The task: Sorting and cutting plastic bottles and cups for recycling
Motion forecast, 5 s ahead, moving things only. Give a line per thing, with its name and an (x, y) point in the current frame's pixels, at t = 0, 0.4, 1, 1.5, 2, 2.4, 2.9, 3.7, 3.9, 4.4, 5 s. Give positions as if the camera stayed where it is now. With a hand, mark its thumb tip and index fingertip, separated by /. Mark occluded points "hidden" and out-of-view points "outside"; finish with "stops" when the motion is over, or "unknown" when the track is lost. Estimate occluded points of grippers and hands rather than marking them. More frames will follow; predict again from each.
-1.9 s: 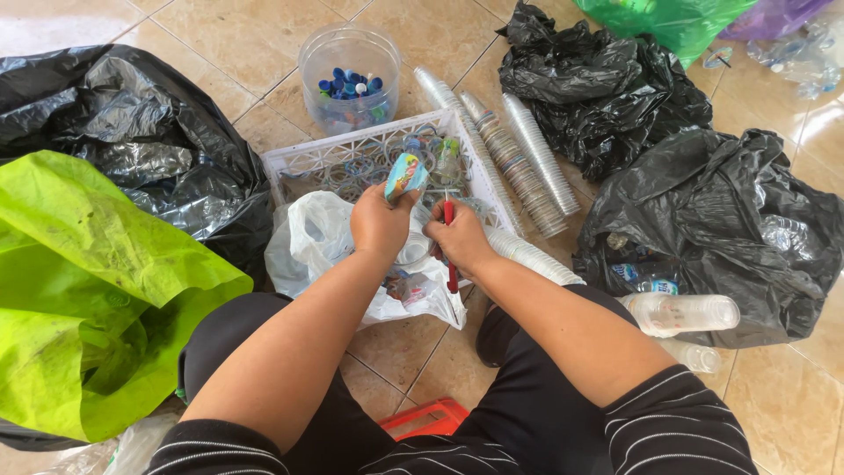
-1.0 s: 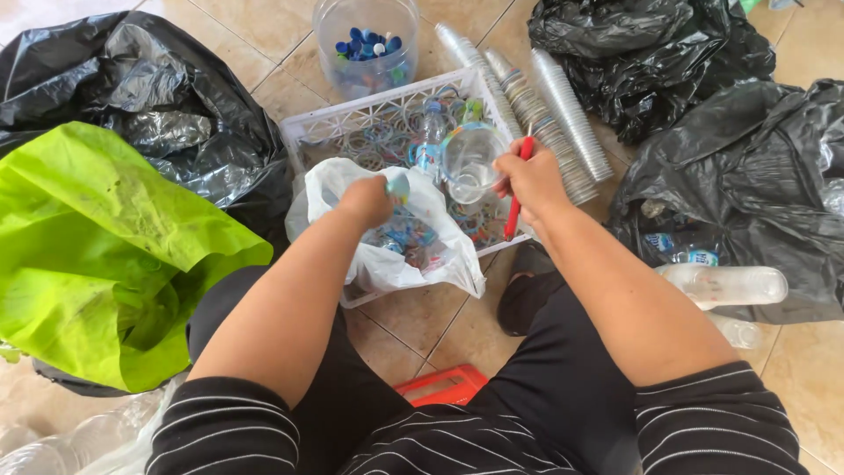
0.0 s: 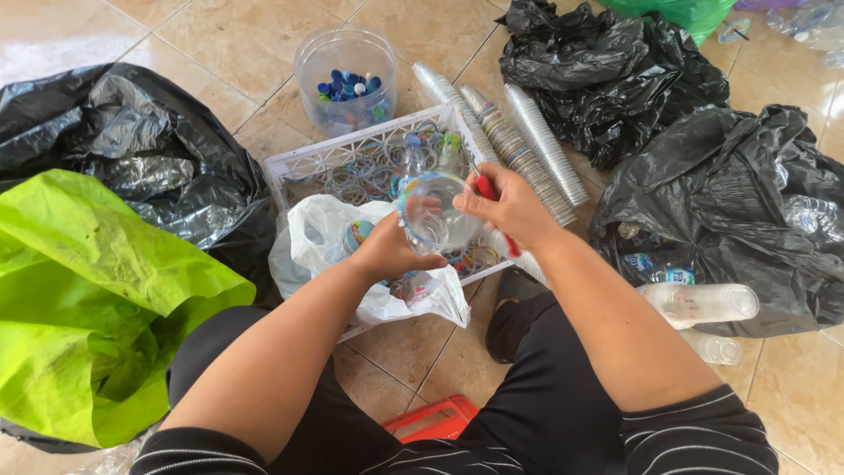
red utility knife: (489, 195) (479, 195) (500, 176) (499, 178) (519, 196) (524, 198) (484, 203) (504, 209) (530, 207) (679, 230) (762, 389)
clear plastic cup: (438, 214) (470, 249) (466, 230) (473, 234) (456, 213) (443, 200) (421, 189) (428, 180) (444, 181) (583, 176) (688, 330)
left hand: (448, 266)/(439, 204) (442, 305)/(454, 260) (454, 294)/(461, 237) (450, 307)/(458, 252) (462, 278)/(446, 226) (449, 260)/(426, 207) (451, 250)/(427, 199) (440, 223)/(411, 179) (456, 232)/(420, 185) (430, 221)/(420, 178) (405, 211)/(401, 177)
right hand: (455, 204)/(468, 194) (463, 233)/(461, 208) (461, 200)/(476, 189) (466, 204)/(475, 189) (480, 196)/(491, 192) (489, 173)/(492, 177) (464, 180)/(459, 181) (476, 182)/(484, 193) (494, 186)/(499, 200) (648, 206)/(644, 215) (741, 366)/(738, 368)

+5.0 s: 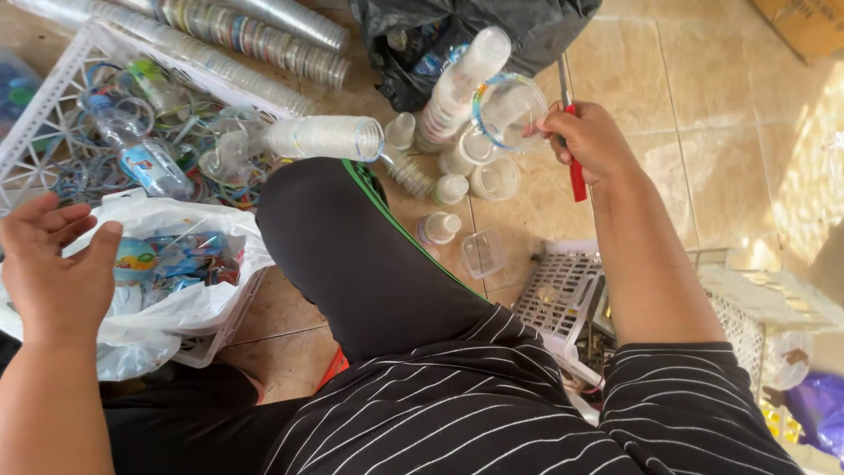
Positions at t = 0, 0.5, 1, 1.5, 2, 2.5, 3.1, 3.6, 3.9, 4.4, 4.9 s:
red utility knife: (572, 132) (549, 211) (520, 218) (522, 231) (516, 253) (532, 240) (558, 201) (543, 167) (525, 158) (497, 147) (505, 148)
clear plastic cup: (505, 115) (510, 175) (496, 191) (499, 194) (489, 193) stops
clear square plastic container: (484, 253) (484, 253) (484, 253) (484, 253) (484, 253) (498, 253) (523, 214) (523, 197) (510, 194) stops
left hand: (111, 230)/(49, 203) (111, 224)/(64, 193) (118, 216)/(88, 193) (116, 216)/(110, 207) (124, 218)/(102, 196) (126, 195)/(122, 183) (132, 190)/(114, 161) (142, 192)/(113, 162) (141, 192)/(116, 166) (140, 191)/(120, 170) (146, 195)/(126, 171)
right hand: (547, 123)/(547, 126) (535, 188)/(531, 190) (512, 201)/(508, 202) (520, 200)/(515, 208) (512, 243)/(513, 246) (530, 248)/(530, 250) (554, 209)/(557, 213) (551, 181)/(553, 185) (525, 178)/(532, 173) (503, 162)/(505, 162) (511, 163)/(515, 164)

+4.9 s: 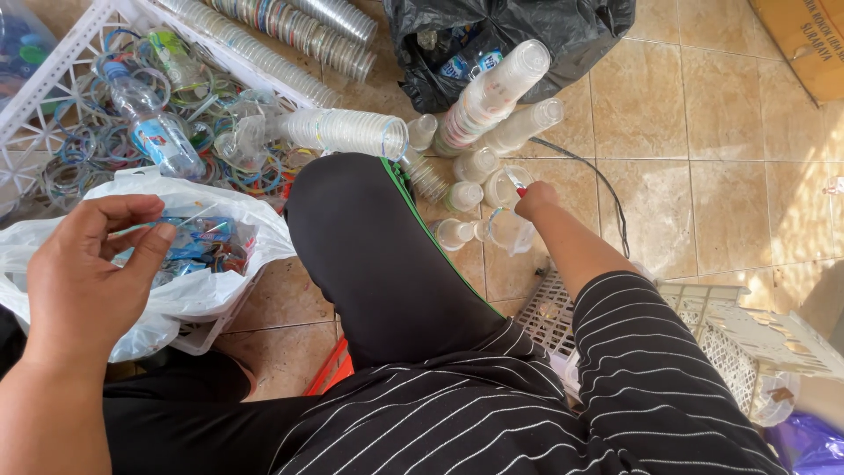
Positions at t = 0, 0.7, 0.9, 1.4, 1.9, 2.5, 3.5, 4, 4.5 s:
red utility knife: (520, 189) (525, 192) (541, 198) (582, 253) (560, 262) (515, 256) (562, 269) (538, 263) (513, 250)
clear plastic cup: (496, 228) (496, 228) (496, 228) (496, 228) (496, 228) (504, 226) (550, 275) (546, 290) (546, 290)
clear square plastic container: (513, 231) (513, 232) (517, 228) (554, 242) (542, 242) (555, 242) (555, 242) (546, 244) (521, 229)
left hand: (167, 239)/(148, 213) (165, 232)/(150, 207) (170, 230)/(156, 209) (158, 223)/(142, 206) (147, 233)/(133, 218) (181, 229)/(166, 217) (172, 222)/(158, 201) (161, 237)/(147, 226) (168, 236)/(153, 227)
right hand: (525, 204)/(528, 205) (529, 210)/(534, 208) (541, 214)/(545, 212) (573, 251)/(578, 259) (552, 257)/(559, 267) (511, 244)/(515, 248) (559, 272)/(565, 276) (535, 262)/(541, 269) (509, 251)/(514, 248)

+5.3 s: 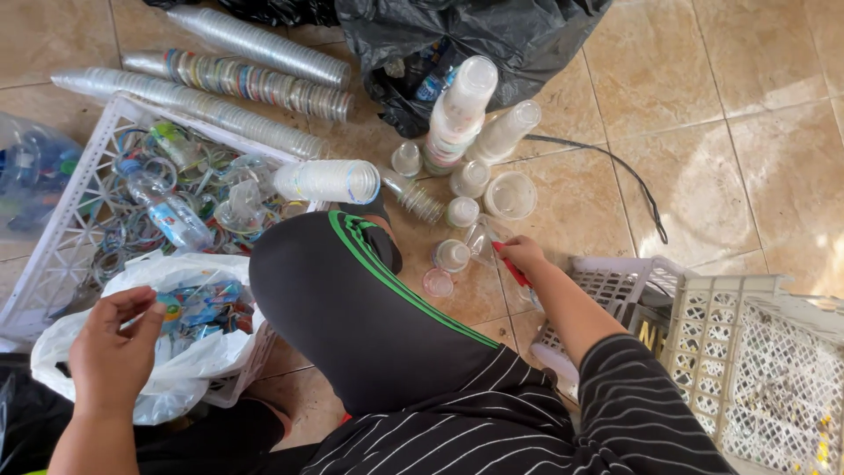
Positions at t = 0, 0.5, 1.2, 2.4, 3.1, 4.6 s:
red utility knife: (505, 256) (506, 230) (142, 201) (158, 200) (131, 205) (90, 270)
white plastic bag of scraps: (171, 330) (171, 330) (171, 330) (165, 315) (146, 333) (167, 329)
left hand: (157, 311)/(145, 298) (117, 312)/(99, 300) (36, 354)/(13, 345) (65, 368)/(45, 363) (46, 416)/(37, 402) (81, 367)/(64, 367)
right hand: (503, 257)/(504, 249) (489, 230)/(489, 211) (98, 237)/(106, 205) (165, 231)/(169, 217) (129, 236)/(135, 219) (96, 304)/(91, 277)

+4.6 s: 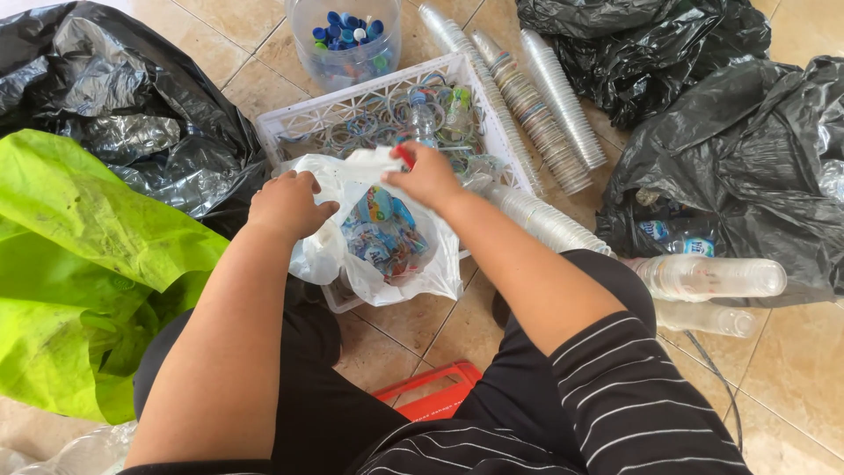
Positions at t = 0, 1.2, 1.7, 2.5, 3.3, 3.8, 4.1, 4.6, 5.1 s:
red utility knife: (402, 156) (432, 145) (434, 153) (482, 142) (494, 140) (484, 134) (514, 135) (448, 136) (433, 112)
clear bottle with blue label: (422, 121) (416, 142) (424, 140) (427, 98) (416, 178) (408, 214) (394, 220) (305, 129) (314, 114)
light blue bottle cap: (418, 98) (410, 100) (419, 101) outside (464, 143) (456, 156) (470, 135) (419, 131) hidden
left hand: (331, 207)/(312, 194) (397, 206)/(393, 168) (391, 188)/(389, 156) (428, 180)/(388, 126) (420, 214)/(392, 167) (421, 236)/(398, 208) (414, 235)/(395, 212) (335, 135)/(292, 127) (346, 118)/(311, 112)
right hand: (385, 179)/(392, 158) (414, 157)/(428, 157) (416, 168)/(437, 162) (451, 156)/(460, 139) (457, 120)/(469, 130) (448, 154)/(454, 142) (470, 143)/(468, 115) (416, 110)/(425, 128) (405, 72)/(417, 84)

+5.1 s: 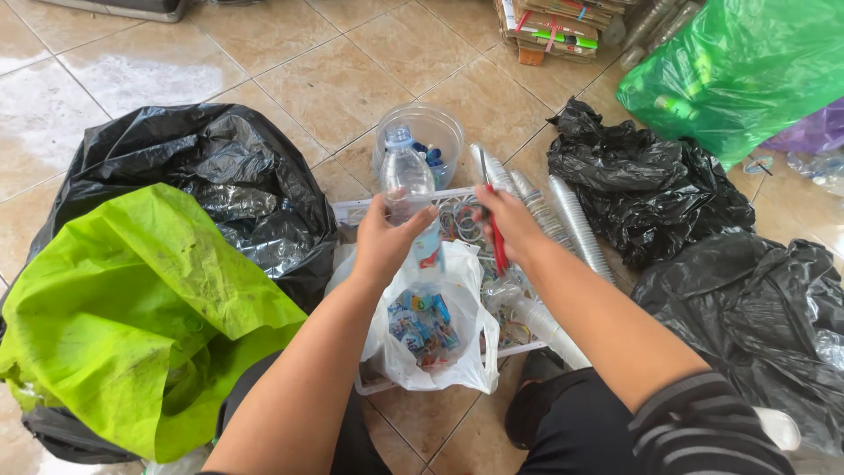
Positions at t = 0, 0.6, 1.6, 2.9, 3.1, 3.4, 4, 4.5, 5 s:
red utility knife: (493, 218) (524, 325) (526, 331) (521, 328) (521, 326) (519, 338) (511, 345) (509, 324) (510, 321)
clear bottle with blue label: (411, 205) (462, 233) (485, 225) (475, 215) (472, 214) (461, 205) (422, 192) (428, 197) (438, 205)
left hand: (441, 211)/(408, 203) (472, 232)/(459, 210) (509, 228)/(481, 210) (499, 220)/(469, 199) (497, 217)/(466, 195) (489, 205)/(459, 183) (431, 179)/(406, 167) (430, 182)/(415, 172) (443, 186)/(426, 183)
right hand: (479, 186)/(483, 195) (535, 295)/(509, 277) (527, 301)/(509, 270) (519, 297)/(499, 269) (517, 296)/(498, 268) (511, 299)/(492, 273) (504, 309)/(490, 282) (495, 324)/(497, 285) (494, 317)/(495, 281)

